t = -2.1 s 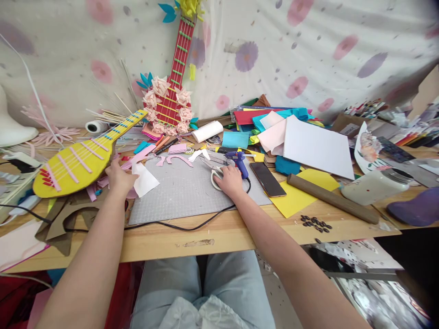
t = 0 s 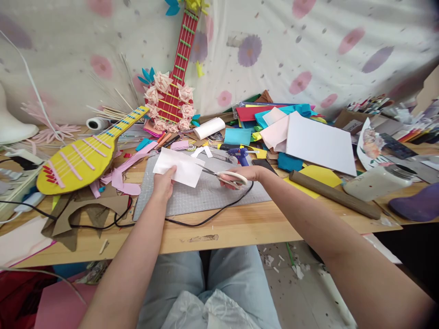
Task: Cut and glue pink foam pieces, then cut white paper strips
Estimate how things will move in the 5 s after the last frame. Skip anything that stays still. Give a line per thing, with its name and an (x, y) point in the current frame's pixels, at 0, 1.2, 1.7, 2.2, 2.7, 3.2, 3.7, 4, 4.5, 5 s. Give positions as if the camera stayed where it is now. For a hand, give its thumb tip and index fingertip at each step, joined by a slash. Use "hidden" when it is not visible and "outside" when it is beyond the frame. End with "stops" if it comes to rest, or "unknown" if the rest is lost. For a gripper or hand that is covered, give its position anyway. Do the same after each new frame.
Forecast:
white-handled scissors: (223, 176) (214, 182) (213, 182) (213, 180) (209, 180) (209, 179) (210, 179) (210, 179) (206, 179) (204, 179)
right hand: (220, 177)/(224, 188) (211, 184)/(217, 193) (211, 185)/(218, 191) (212, 186)/(220, 189) (209, 185)/(215, 191) (208, 185)/(215, 189) (208, 185)/(216, 187) (209, 186)/(216, 188) (205, 187)/(213, 189) (203, 185)/(211, 188)

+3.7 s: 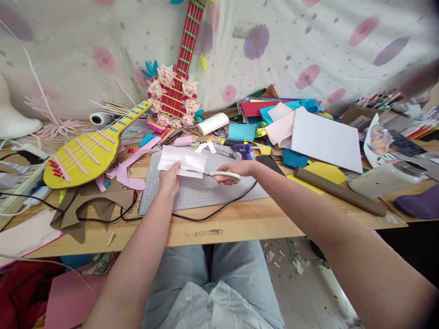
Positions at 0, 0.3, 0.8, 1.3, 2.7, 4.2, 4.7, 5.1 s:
white paper sheet: (182, 161) (183, 161) (184, 160) (185, 160) (193, 162) (194, 164) (194, 169) (194, 169)
left hand: (181, 162)/(175, 156) (181, 162)/(175, 156) (182, 163)/(176, 156) (182, 163)/(177, 157) (193, 169)/(192, 161) (193, 169)/(192, 163) (189, 167)/(189, 163) (189, 168)/(191, 165)
right hand: (214, 180)/(221, 183) (215, 181)/(221, 184) (210, 182)/(218, 184) (208, 181)/(216, 184) (221, 174)/(222, 184) (217, 177)/(221, 179) stops

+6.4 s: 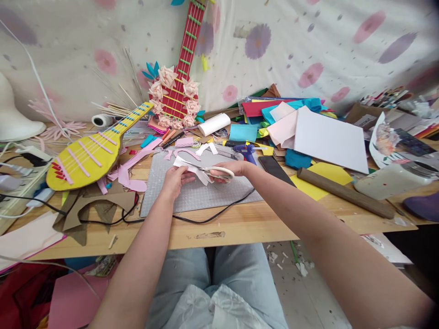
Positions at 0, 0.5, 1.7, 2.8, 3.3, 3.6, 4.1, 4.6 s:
white-handled scissors: (209, 171) (208, 170) (208, 169) (205, 168) (234, 166) (234, 165) (240, 166) (240, 166)
white paper sheet: (194, 171) (194, 171) (195, 169) (194, 169) (197, 176) (197, 176) (197, 176) (184, 167)
narrow white paper strip: hidden hidden hidden hidden (161, 168) (185, 169) (193, 166) (225, 166)
left hand: (189, 167)/(189, 165) (188, 168)/(189, 166) (187, 165)/(187, 165) (185, 165)/(186, 165) (154, 157)/(155, 159) (181, 164)/(182, 164) (191, 164)/(191, 166) (190, 170)/(192, 168)
right hand: (210, 174)/(213, 182) (209, 174)/(213, 181) (205, 172)/(211, 180) (202, 173)/(209, 177) (233, 170)/(240, 167) (233, 170)/(239, 167) (203, 174)/(200, 164) (229, 156)/(228, 150)

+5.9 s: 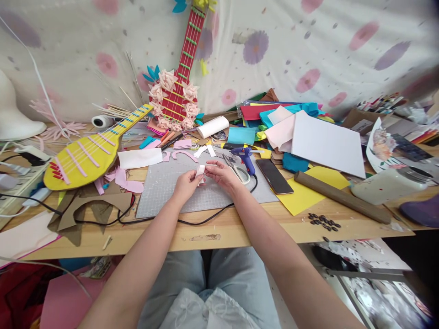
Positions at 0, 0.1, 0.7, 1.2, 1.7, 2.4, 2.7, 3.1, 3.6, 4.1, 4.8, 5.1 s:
white-handled scissors: (237, 168) (237, 168) (237, 168) (237, 168) (237, 168) (237, 168) (237, 168) (237, 168) (237, 168) (231, 166) (223, 160) (222, 167)
narrow white paper strip: (200, 171) (199, 170) (202, 175) (204, 173) (204, 173) (204, 173) (205, 172) (205, 172) (206, 173) (189, 163) (182, 165) (182, 165)
left hand: (205, 176)/(204, 176) (205, 176)/(204, 176) (206, 176)/(206, 179) (206, 178)/(206, 182) (206, 178)/(205, 182) (206, 177)/(205, 183) (207, 178)/(205, 183) (207, 180)/(205, 183) (207, 181)/(204, 185) (190, 172)/(192, 174) (182, 173)/(184, 176) (183, 173)/(184, 176)
right hand: (207, 168)/(209, 163) (206, 167)/(208, 164) (201, 172)/(205, 167) (203, 169)/(207, 166) (202, 169)/(207, 166) (202, 171)/(207, 165) (201, 171)/(207, 165) (206, 167)/(211, 162) (219, 158)/(225, 157) (231, 172)/(233, 170) (220, 154)/(219, 166) (223, 153)/(221, 176)

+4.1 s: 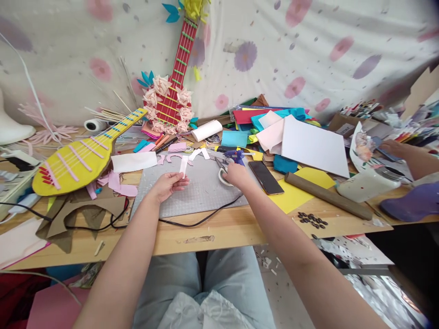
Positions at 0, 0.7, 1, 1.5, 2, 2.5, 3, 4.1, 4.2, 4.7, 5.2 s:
white-handled scissors: (223, 168) (213, 164) (210, 170) (206, 171) (203, 171) (200, 168) (213, 166) (220, 161) (220, 161) (217, 166) (214, 168)
white paper sheet: (134, 161) (134, 161) (134, 161) (134, 161) (134, 161) (134, 161) (134, 161) (134, 161) (134, 161) (134, 161) (140, 145)
narrow white paper strip: (183, 166) (176, 168) (176, 168) (176, 168) (177, 168) (179, 169) (179, 167) (195, 153) stops
left hand: (184, 175)/(186, 177) (176, 176)/(178, 179) (177, 176)/(178, 179) (177, 176)/(178, 179) (178, 176)/(179, 179) (179, 178)/(180, 181) (181, 175)/(181, 178) (191, 148)/(187, 153) (183, 149)/(178, 153) (163, 164)/(154, 159) (144, 150)/(139, 141)
right hand: (224, 174)/(226, 172) (213, 157)/(212, 169) (215, 156)/(214, 179) (212, 158)/(210, 181) (211, 156)/(207, 181) (207, 156)/(203, 175) (209, 164)/(217, 166) (215, 162)/(220, 167) (215, 163)/(221, 166) (214, 169)/(219, 169) (215, 172)/(221, 169)

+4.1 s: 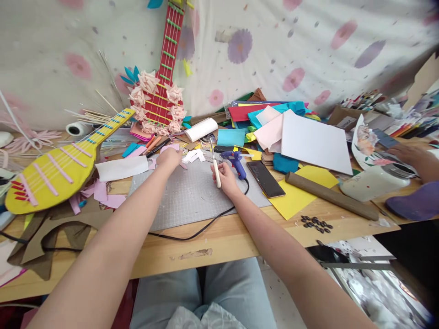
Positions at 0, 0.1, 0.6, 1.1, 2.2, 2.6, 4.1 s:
white-handled scissors: (215, 166) (215, 167) (213, 172) (210, 173) (215, 175) stops
white paper sheet: (122, 168) (122, 168) (122, 169) (126, 152) (175, 185) (179, 188) (185, 185)
left hand: (185, 151)/(180, 156) (175, 152)/(171, 157) (154, 170)/(144, 164) (130, 157)/(124, 147) (167, 179)/(167, 170) (174, 185)/(176, 176) (168, 183)/(173, 175)
right hand: (211, 167)/(217, 170) (211, 167)/(217, 170) (210, 173)/(216, 172) (212, 176)/(218, 172) (201, 181)/(190, 179) (205, 183)/(198, 189) (189, 178)/(177, 163)

